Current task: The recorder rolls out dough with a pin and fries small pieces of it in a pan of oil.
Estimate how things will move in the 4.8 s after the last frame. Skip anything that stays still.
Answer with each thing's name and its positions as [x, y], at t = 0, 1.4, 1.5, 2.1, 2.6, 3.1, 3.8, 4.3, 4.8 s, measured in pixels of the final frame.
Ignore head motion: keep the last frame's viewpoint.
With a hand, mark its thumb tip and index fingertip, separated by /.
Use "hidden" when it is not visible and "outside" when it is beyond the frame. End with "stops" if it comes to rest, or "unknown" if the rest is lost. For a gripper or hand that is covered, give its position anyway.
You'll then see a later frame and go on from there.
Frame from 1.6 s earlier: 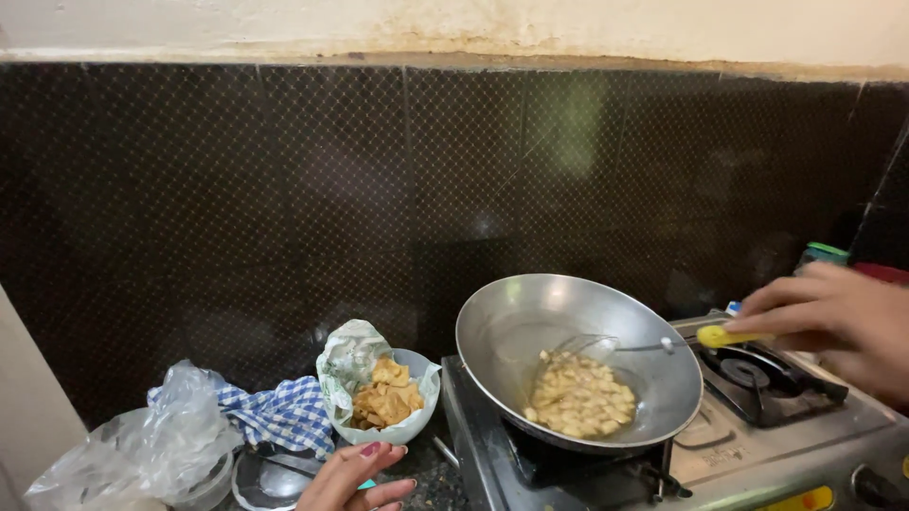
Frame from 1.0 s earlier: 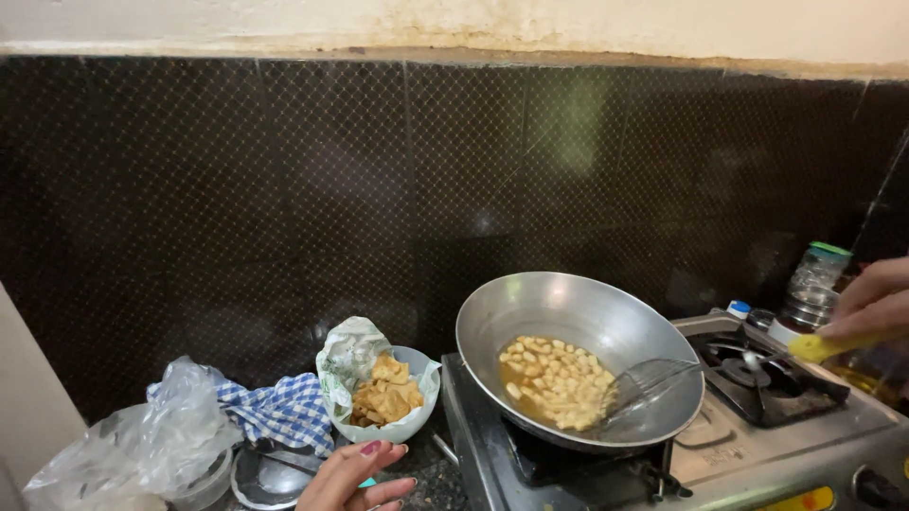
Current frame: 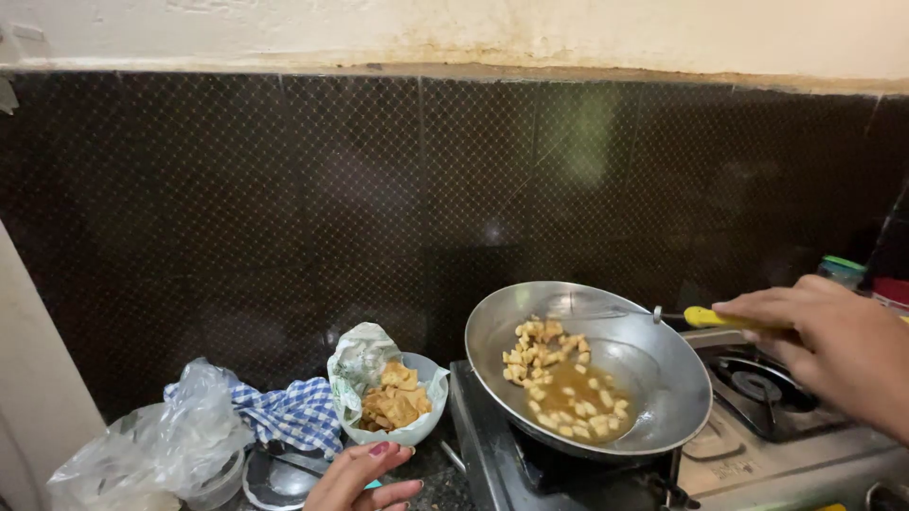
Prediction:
wire skimmer with yellow handle: [658, 314] [683, 358] [687, 378] [683, 332] [709, 374] [679, 362] [704, 361] [680, 311] [653, 350]
left hand: [375, 476]/[388, 443] [381, 487]/[389, 445] [380, 485]/[391, 447] [372, 450]/[387, 452] [373, 449]/[388, 448] [372, 444]/[386, 450] stops
right hand: [752, 340]/[722, 311] [825, 350]/[793, 339] [823, 365]/[798, 357] [764, 345]/[752, 330] [787, 359]/[776, 355] [801, 356]/[782, 342] [809, 343]/[789, 338] [760, 315]/[750, 305] [755, 351]/[730, 341]

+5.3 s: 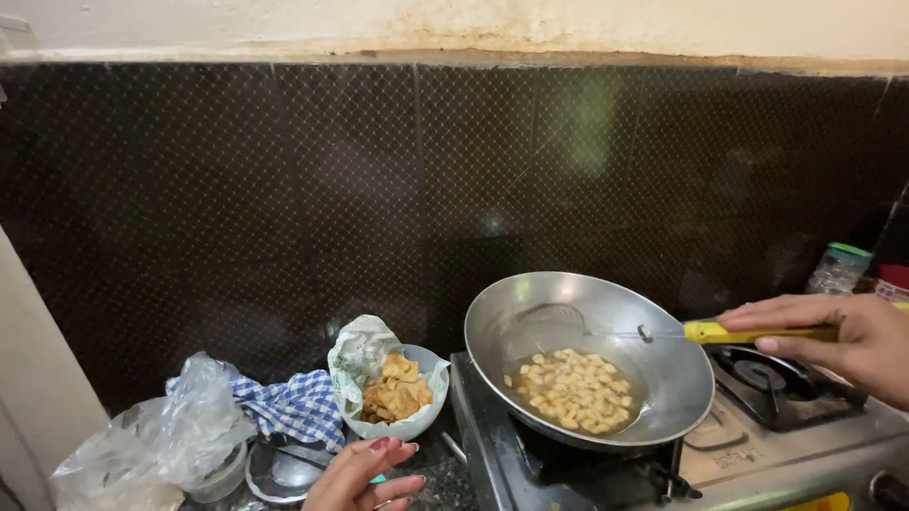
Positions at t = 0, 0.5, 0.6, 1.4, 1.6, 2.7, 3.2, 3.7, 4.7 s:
wire skimmer with yellow handle: [645, 334] [727, 320] [729, 319] [664, 335] [686, 336] [737, 341] [650, 336] [707, 368] [634, 342]
batch of small dough pieces: [574, 390] [582, 387] [581, 387] [564, 386] [567, 386] [575, 387] [542, 379] [566, 386] [567, 386]
right hand: [759, 342]/[733, 327] [831, 310]/[809, 300] [830, 307]/[811, 297] [787, 309]/[761, 314] [827, 324]/[788, 317] [842, 315]/[812, 307] [776, 301]/[749, 305] outside/[851, 365] [736, 369]/[688, 342]

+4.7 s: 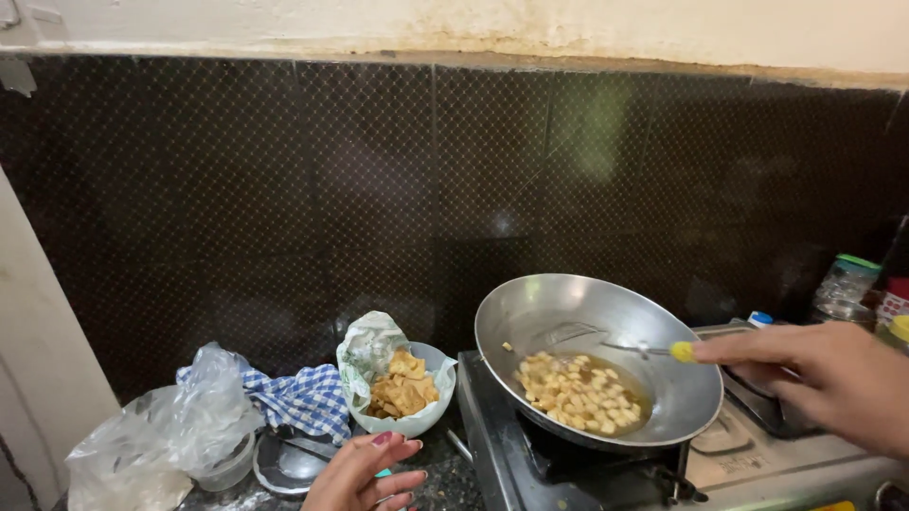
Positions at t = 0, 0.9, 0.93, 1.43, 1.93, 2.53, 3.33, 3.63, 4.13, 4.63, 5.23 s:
wire skimmer with yellow handle: [645, 349] [683, 329] [679, 331] [702, 357] [701, 349] [699, 337] [633, 313] [659, 319] [541, 290] [438, 396] [437, 431]
left hand: [385, 432]/[393, 444] [384, 431]/[396, 442] [385, 431]/[396, 442] [387, 429]/[398, 440] [386, 428]/[397, 440] [387, 429]/[398, 440] [385, 426]/[395, 437] [372, 433]/[384, 442] [267, 414]/[302, 411] [143, 437]/[186, 425] outside
right hand: [748, 379]/[699, 350] [765, 342]/[738, 324] [761, 343]/[736, 325] [838, 356]/[800, 347] unknown

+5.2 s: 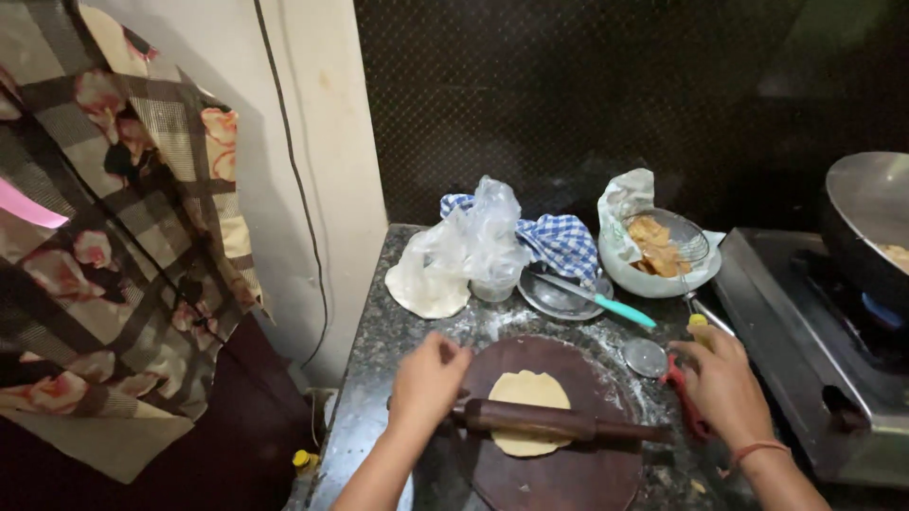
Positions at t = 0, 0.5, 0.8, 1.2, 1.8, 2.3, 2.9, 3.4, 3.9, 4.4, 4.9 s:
dark wooden rolling pin: [530, 420] [530, 422] [528, 402] [530, 396] [538, 427] [540, 456] [538, 456] [545, 372] [531, 443] [535, 439] [540, 364]
flat sheet of dough: [530, 407] [530, 407] [530, 430] [534, 398] [541, 437] [532, 413] [536, 413] [535, 427] [527, 417] stops
left hand: [464, 350]/[452, 351] [464, 386]/[445, 396] [459, 361]/[445, 370] [462, 383]/[446, 361] [467, 397]/[453, 383] [462, 439]/[450, 419] [465, 406]/[449, 388] [496, 308]/[485, 314] [461, 401]/[449, 398] [465, 395]/[452, 390] [491, 304]/[474, 299]
right hand: [687, 368]/[675, 347] [596, 383]/[599, 379] [597, 355]/[609, 357] [599, 373]/[609, 367] [610, 397]/[618, 387] [623, 436]/[628, 428] [621, 443]/[625, 435] [609, 351]/[622, 344] [612, 433]/[620, 430] [611, 420]/[619, 413] [609, 360]/[613, 350]

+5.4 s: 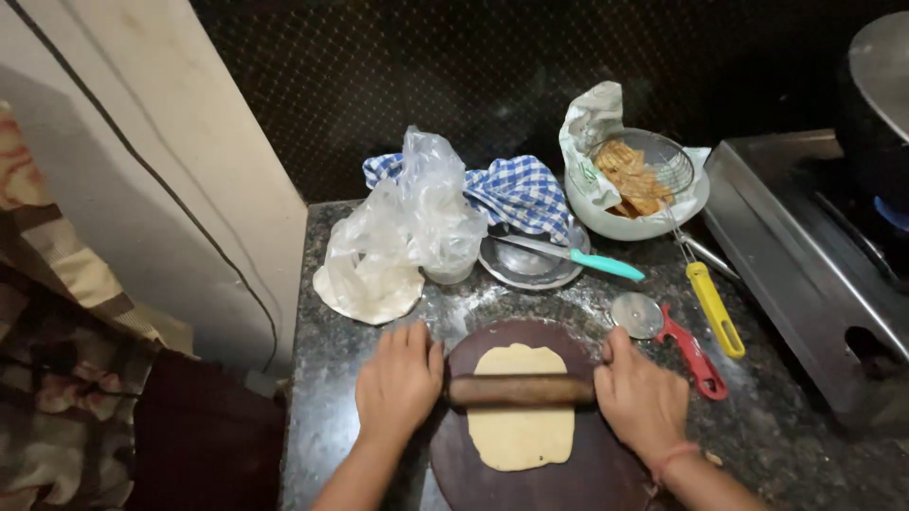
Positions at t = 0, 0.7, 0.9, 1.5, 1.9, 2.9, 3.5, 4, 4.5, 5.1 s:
dark wooden rolling pin: [520, 390] [533, 490] [534, 509] outside [534, 474] [522, 466] [508, 375] [523, 458] [528, 361] [533, 462]
flat sheet of dough: [520, 412] [523, 429] [520, 428] [487, 402] [513, 422] [518, 434] [521, 433] stops
left hand: [441, 344]/[423, 343] [440, 459]/[422, 481] [444, 483]/[421, 504] outside [438, 450]/[416, 483] [423, 422]/[406, 425] [423, 324]/[404, 332] [431, 426]/[414, 419] [454, 304]/[439, 305] [438, 427]/[422, 418]
right hand: [605, 363]/[613, 352] [629, 452]/[637, 444] [620, 448]/[628, 437] [519, 424]/[518, 403] [627, 428]/[629, 416] [614, 434]/[620, 422] [581, 314]/[591, 306] [618, 426]/[621, 409] [614, 328]/[619, 319] [633, 437]/[636, 415]

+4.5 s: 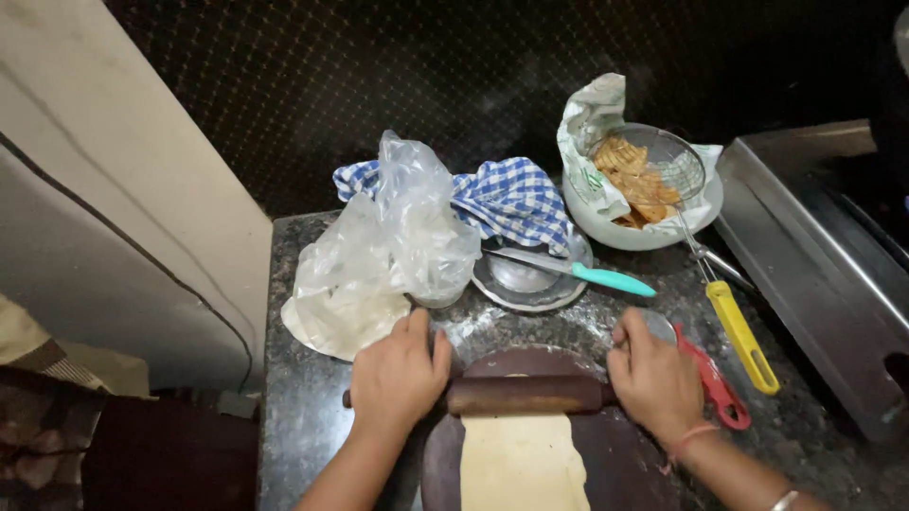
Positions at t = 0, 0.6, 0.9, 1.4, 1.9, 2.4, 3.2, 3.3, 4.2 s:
dark wooden rolling pin: [525, 395] outside [526, 435] [511, 372] outside [527, 463] [530, 469] [534, 494] outside
left hand: [440, 335]/[422, 336] [427, 480]/[409, 470] [418, 393]/[403, 396] [416, 327]/[405, 333] [414, 483]/[403, 484] [423, 422]/[405, 416] [421, 438]/[403, 442] [419, 470]/[406, 476] outside
right hand: [618, 350]/[623, 340] [644, 477]/[646, 452] [616, 379]/[619, 369] [598, 333]/[602, 318] [643, 487]/[649, 470] [614, 411]/[618, 393] [623, 426]/[631, 419] [631, 454]/[637, 443] [624, 491]/[632, 470]

